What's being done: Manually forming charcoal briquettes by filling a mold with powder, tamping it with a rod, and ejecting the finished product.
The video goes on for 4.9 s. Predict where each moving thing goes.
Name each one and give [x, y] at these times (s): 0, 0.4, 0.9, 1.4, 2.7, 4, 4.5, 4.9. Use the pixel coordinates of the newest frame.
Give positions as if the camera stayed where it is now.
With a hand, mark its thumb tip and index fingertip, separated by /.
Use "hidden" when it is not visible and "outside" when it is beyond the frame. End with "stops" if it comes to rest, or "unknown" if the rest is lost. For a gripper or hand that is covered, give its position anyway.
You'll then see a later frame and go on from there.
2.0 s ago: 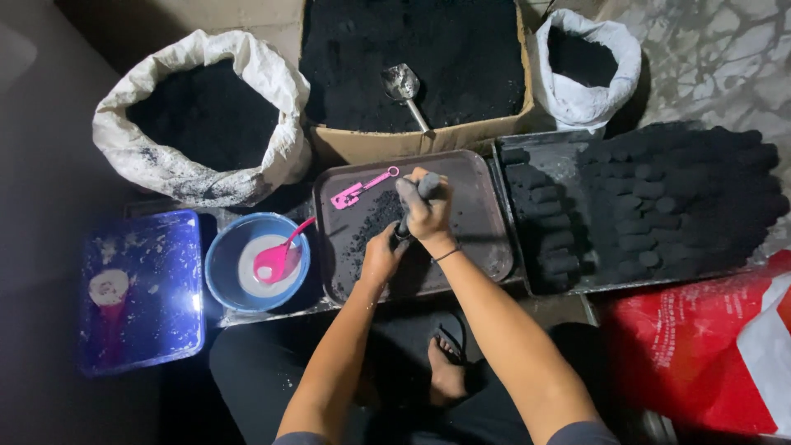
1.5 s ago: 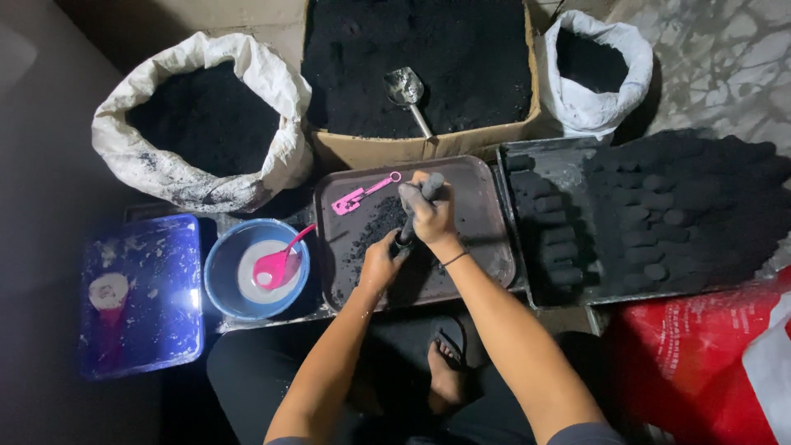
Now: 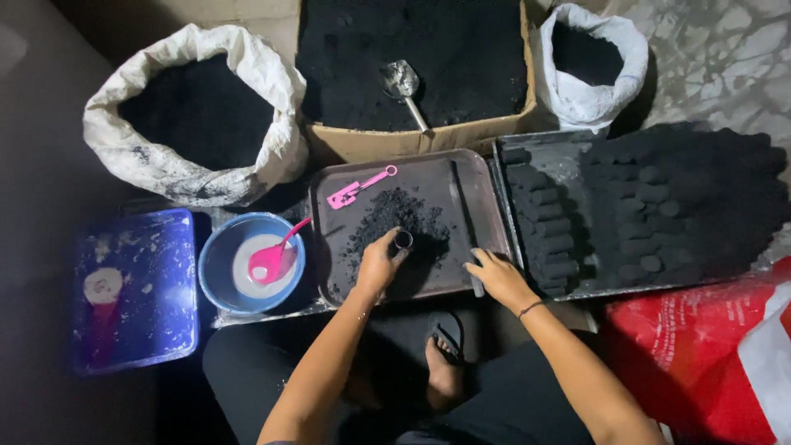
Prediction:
long dark tamping rod: [467, 229] [462, 217] [462, 217] [462, 217] [446, 294] [460, 301] [464, 306] [478, 246]
short metal tube mold: [400, 244] [392, 255] [381, 229] [392, 225] [391, 199] [450, 215] [406, 190] [350, 209]
left hand: [405, 253]/[400, 228] [398, 258]/[390, 234] [399, 214]/[383, 227] [404, 216]/[391, 226] [382, 188]/[398, 203] [456, 223]/[444, 229] [414, 200]/[402, 205] [354, 227]/[335, 216]
right hand: [484, 271]/[469, 268] [423, 264]/[427, 246] [393, 249]/[408, 231] [422, 220]/[423, 227] [434, 295]/[439, 283] [448, 265]/[445, 270] [463, 304]/[467, 301] [470, 240]/[480, 228]

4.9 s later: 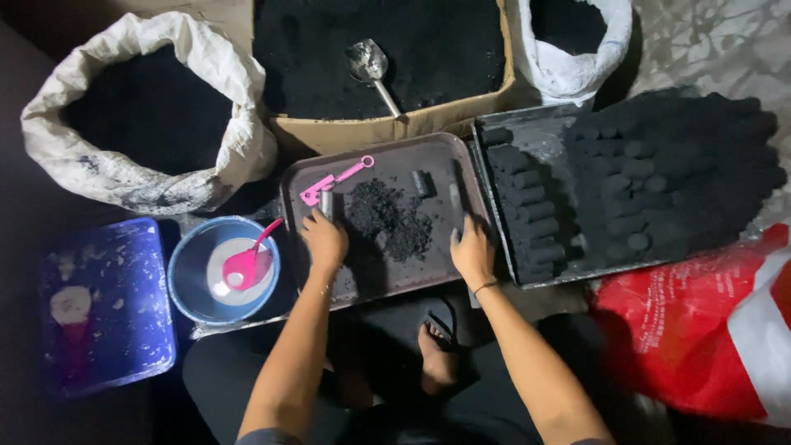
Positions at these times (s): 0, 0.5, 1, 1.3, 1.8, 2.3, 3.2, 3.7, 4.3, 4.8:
long dark tamping rod: [462, 237] [454, 221] stops
short metal tube mold: [326, 208] [324, 210] [321, 223] [321, 223] [321, 223] [321, 223] [319, 203] [375, 209] [377, 231] [375, 231]
cylindrical charcoal briquette: [421, 184] [420, 185] [415, 195] [421, 220] [426, 227] [431, 226] [475, 168] [497, 140] stops
left hand: [335, 224]/[314, 213] [335, 223]/[324, 215] [387, 206]/[379, 206] [426, 207]/[403, 207] [437, 220]/[421, 218] [441, 228]/[421, 220] [331, 212]/[306, 203] [380, 228]/[367, 206] [362, 261]/[340, 230] [368, 274]/[334, 230]
right hand: [455, 230]/[465, 217] [414, 198]/[434, 186] [406, 204]/[420, 192] [418, 230]/[428, 207] [420, 249]/[433, 214] [421, 250]/[438, 210] [483, 141]/[512, 116] [383, 214]/[391, 186] [374, 239]/[371, 220] [397, 272]/[416, 225]

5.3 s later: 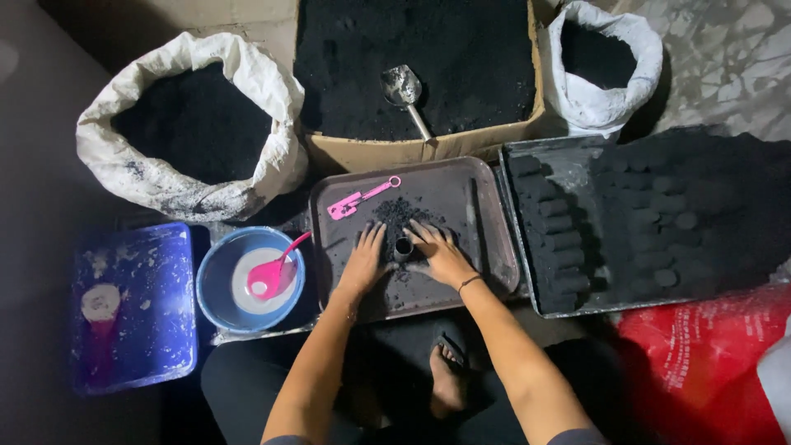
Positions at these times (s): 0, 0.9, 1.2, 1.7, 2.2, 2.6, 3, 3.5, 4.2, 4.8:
left hand: [394, 267]/[385, 224] [396, 225]/[372, 225] [401, 211]/[392, 222] [387, 221]/[373, 225] [377, 281]/[354, 234] [375, 274]/[374, 249] [375, 262]/[367, 258] [395, 229]/[390, 226] [384, 285]/[357, 236] [386, 266]/[385, 235]
right hand: [411, 268]/[404, 230] [420, 221]/[434, 212] [405, 242]/[418, 218] [409, 244]/[415, 214] [418, 279]/[434, 222] [412, 273]/[418, 241] [426, 261]/[427, 253] [412, 236]/[413, 221] [427, 272]/[429, 220] [409, 244]/[396, 231]

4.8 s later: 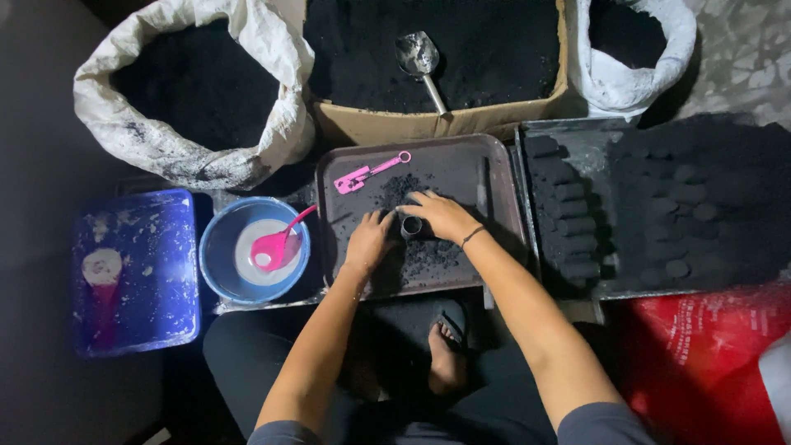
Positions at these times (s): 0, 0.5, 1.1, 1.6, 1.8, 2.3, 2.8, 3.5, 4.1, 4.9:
long dark tamping rod: [486, 229] [486, 229] [486, 229] [486, 229] [486, 229] [486, 229] [486, 229] [486, 229] [480, 238] [542, 199]
left hand: [391, 245]/[392, 213] [385, 229]/[377, 227] [407, 208]/[402, 209] [384, 238]/[375, 211] [384, 262]/[384, 213] [383, 229]/[378, 222] [382, 212]/[376, 210] [375, 241]/[373, 223] [421, 239]/[408, 214] [424, 241]/[405, 214]
right hand: [417, 224]/[403, 209] [435, 219]/[437, 206] [422, 213]/[422, 203] [433, 235]/[443, 197] [414, 262]/[419, 211] [436, 225]/[437, 214] [435, 213]/[436, 204] [474, 237]/[480, 233] [488, 252]/[477, 246] [527, 213]/[534, 209]

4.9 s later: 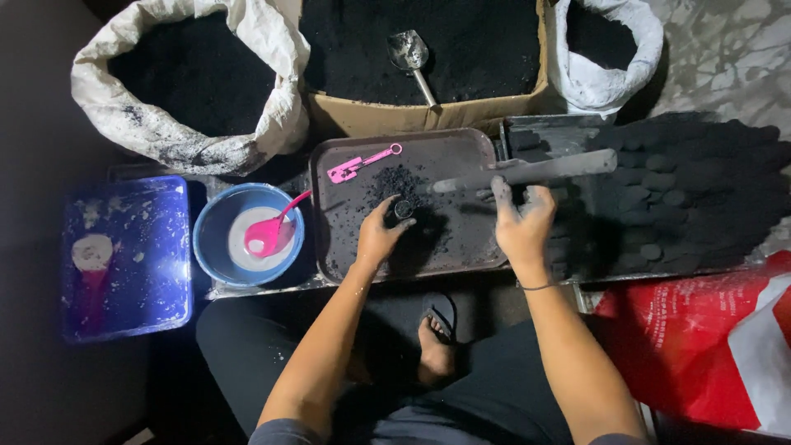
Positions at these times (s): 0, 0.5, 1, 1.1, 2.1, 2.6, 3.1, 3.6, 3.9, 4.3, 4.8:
long dark tamping rod: [524, 173] [488, 182] [423, 180] [425, 185] [404, 165] [403, 168] [417, 172] [440, 177] [428, 185] [418, 189] [409, 168]
left hand: [414, 223]/[396, 197] [406, 222]/[397, 199] stops
right hand: [510, 191]/[517, 188] [471, 198]/[478, 191] [411, 176]/[416, 168] [416, 151]/[418, 153] [407, 111]/[408, 164] [413, 121]/[415, 161] [445, 92]/[440, 148] [486, 90]/[472, 151] [460, 113]/[449, 167] [429, 147]/[434, 191] [413, 131]/[412, 159]

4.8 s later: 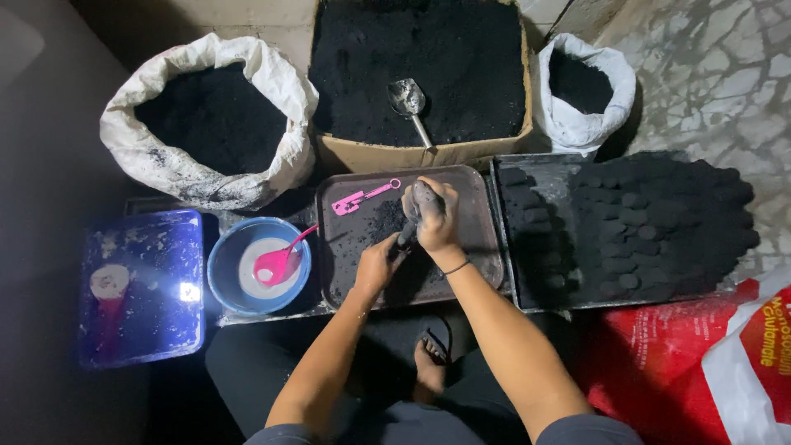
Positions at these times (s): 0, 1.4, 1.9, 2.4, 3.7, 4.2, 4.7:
long dark tamping rod: [415, 218] [436, 239] [414, 214] [414, 207] [421, 226] [419, 216] [420, 217]
right hand: [418, 183]/[416, 206] [461, 198]/[455, 234] [425, 168]/[423, 201] [411, 167]/[411, 202] [410, 189]/[423, 213] stops

